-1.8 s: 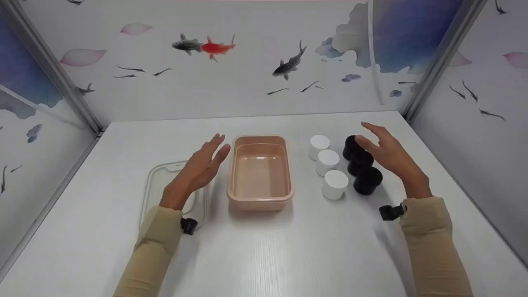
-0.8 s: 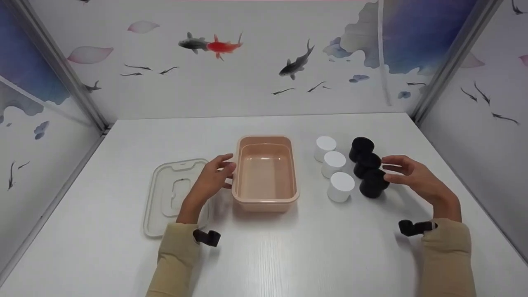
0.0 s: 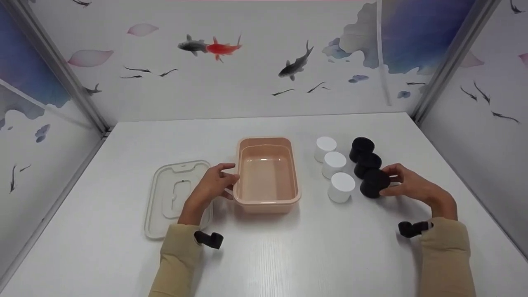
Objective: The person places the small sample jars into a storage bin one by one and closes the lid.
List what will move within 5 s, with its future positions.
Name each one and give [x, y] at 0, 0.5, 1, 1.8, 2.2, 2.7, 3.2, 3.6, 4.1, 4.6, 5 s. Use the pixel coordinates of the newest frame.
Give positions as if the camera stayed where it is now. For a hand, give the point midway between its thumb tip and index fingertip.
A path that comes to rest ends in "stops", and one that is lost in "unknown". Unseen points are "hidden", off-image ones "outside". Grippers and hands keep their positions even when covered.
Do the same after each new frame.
small black jar: [375, 183] [376, 183] [373, 170] [340, 154] [323, 145] [291, 139] [274, 137] [267, 136] [260, 140] [255, 143] [253, 150]
right hand: [383, 183] [383, 181] [382, 170] [345, 152] [328, 144] [295, 136] [277, 134] [270, 132] [262, 138] [257, 141] [257, 148]

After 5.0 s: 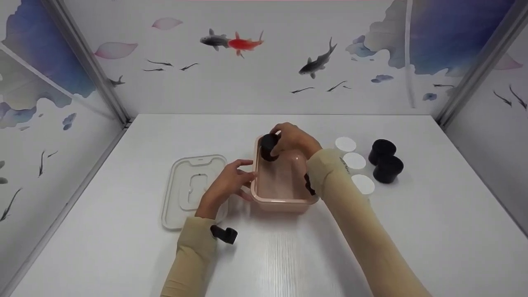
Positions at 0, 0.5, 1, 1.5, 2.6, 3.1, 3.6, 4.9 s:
right hand: [275, 146] [275, 153] [278, 153] [287, 142] [328, 144] [360, 143] [387, 144] [388, 159]

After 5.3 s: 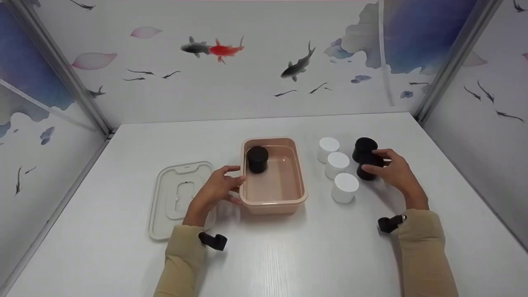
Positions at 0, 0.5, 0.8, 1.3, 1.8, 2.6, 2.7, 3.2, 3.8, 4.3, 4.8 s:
small black jar: [370, 167] [370, 160] [364, 152] [352, 149] [328, 154] [298, 152] [294, 152] [282, 155] [266, 159] [259, 166] [257, 172]
right hand: [370, 159] [370, 151] [366, 143] [357, 141] [329, 148] [299, 149] [296, 149] [281, 152] [267, 157] [260, 162] [259, 170]

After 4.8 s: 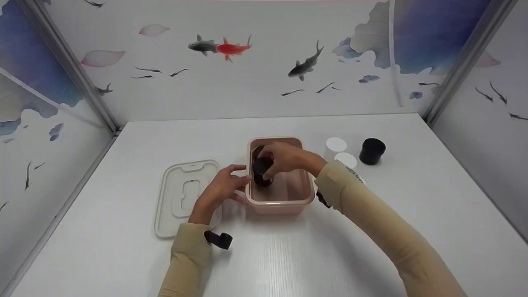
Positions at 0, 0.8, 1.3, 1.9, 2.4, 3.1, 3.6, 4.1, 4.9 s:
right hand: [266, 169] [265, 172] [268, 166] [289, 148] [315, 139] [364, 123] [380, 128] [381, 139] [377, 146]

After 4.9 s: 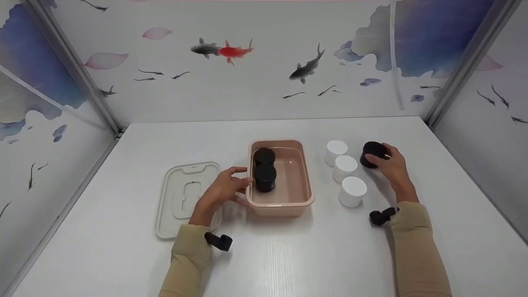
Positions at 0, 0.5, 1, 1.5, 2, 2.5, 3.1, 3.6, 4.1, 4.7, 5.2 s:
small black jar: [373, 154] [371, 148] [365, 137] [349, 136] [326, 142] [308, 150] [290, 166] [281, 178] [272, 187] [267, 190] [265, 192]
right hand: [378, 149] [376, 143] [371, 132] [354, 131] [331, 138] [312, 147] [294, 164] [284, 176] [275, 186] [271, 192] [269, 193]

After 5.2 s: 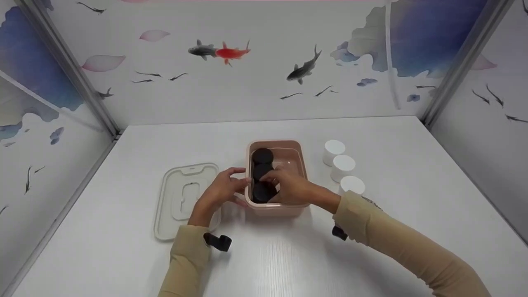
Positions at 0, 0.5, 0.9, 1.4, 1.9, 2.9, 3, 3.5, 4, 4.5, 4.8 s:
small white jar: [351, 186] [351, 186] [351, 186] [351, 186] [351, 186] [353, 192] [352, 192] [350, 191] [344, 184] [336, 179] [328, 172]
right hand: [268, 194] [272, 192] [291, 177] [329, 172] [354, 175] [352, 186] [351, 187] [350, 187] [343, 181] [334, 174] [329, 164]

